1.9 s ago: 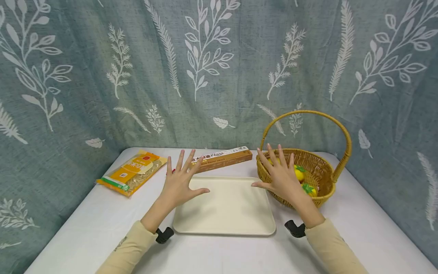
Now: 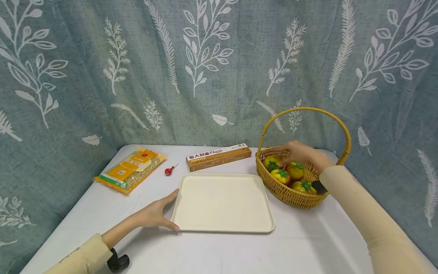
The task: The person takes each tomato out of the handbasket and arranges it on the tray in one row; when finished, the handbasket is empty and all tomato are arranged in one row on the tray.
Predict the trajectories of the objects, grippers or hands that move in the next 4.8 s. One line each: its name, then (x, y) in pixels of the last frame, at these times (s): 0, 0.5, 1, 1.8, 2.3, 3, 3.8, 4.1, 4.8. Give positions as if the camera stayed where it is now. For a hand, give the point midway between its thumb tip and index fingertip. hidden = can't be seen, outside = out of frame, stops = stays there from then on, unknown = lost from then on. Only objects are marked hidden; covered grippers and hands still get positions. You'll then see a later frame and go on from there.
yellow-red tomato: (272, 164) (272, 164) (273, 162) (277, 158) (281, 152) (280, 153) (271, 158) (264, 160) (241, 165)
right hand: (278, 157) (277, 159) (276, 159) (280, 154) (285, 150) (286, 151) (278, 156) (272, 158) (250, 162)

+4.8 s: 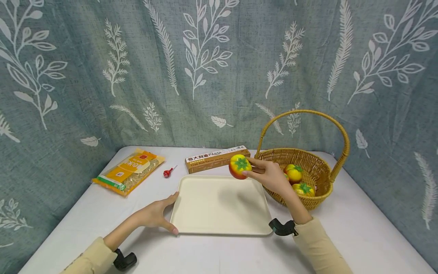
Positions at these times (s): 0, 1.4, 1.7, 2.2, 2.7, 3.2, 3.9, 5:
yellow-red tomato: (240, 167) (196, 187) (193, 191) (190, 193) (191, 194) (190, 194) (187, 195) (191, 195)
right hand: (249, 164) (205, 181) (202, 186) (200, 188) (203, 189) (203, 188) (199, 191) (198, 191)

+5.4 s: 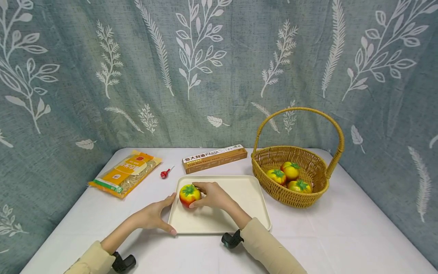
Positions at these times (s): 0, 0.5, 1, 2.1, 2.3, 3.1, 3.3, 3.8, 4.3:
right hand: (197, 192) (203, 190) (218, 189) (253, 181) (260, 179) (278, 171) (278, 169) (279, 169) (278, 172)

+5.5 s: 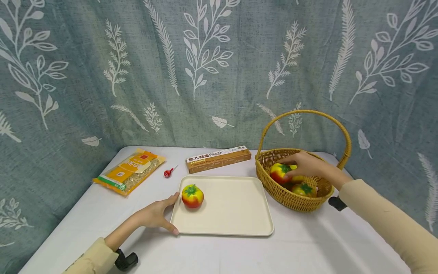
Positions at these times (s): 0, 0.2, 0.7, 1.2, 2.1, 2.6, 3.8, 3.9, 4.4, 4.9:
yellow-red tomato: (281, 173) (281, 171) (281, 167) (279, 166) (259, 172) (248, 173) (223, 181) (222, 184) (219, 193) (217, 194)
right hand: (283, 168) (284, 166) (285, 162) (283, 161) (266, 169) (256, 169) (229, 177) (227, 179) (224, 187) (222, 188)

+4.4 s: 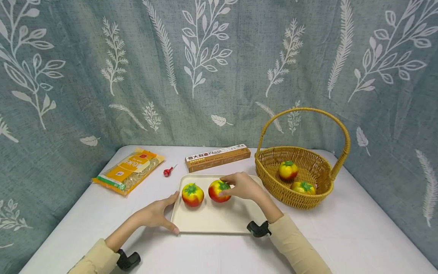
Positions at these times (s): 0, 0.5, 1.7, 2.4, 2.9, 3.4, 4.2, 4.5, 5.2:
right hand: (224, 185) (222, 187) (224, 186) (232, 178) (243, 176) (253, 173) (271, 165) (276, 163) (283, 158)

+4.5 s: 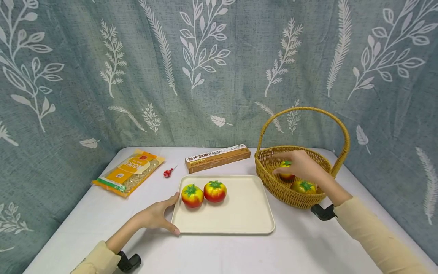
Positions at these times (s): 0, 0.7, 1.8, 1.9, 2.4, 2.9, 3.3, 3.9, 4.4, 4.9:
right hand: (276, 163) (283, 157) (287, 160) (287, 161) (287, 164) (289, 164) (288, 162) (288, 159) stops

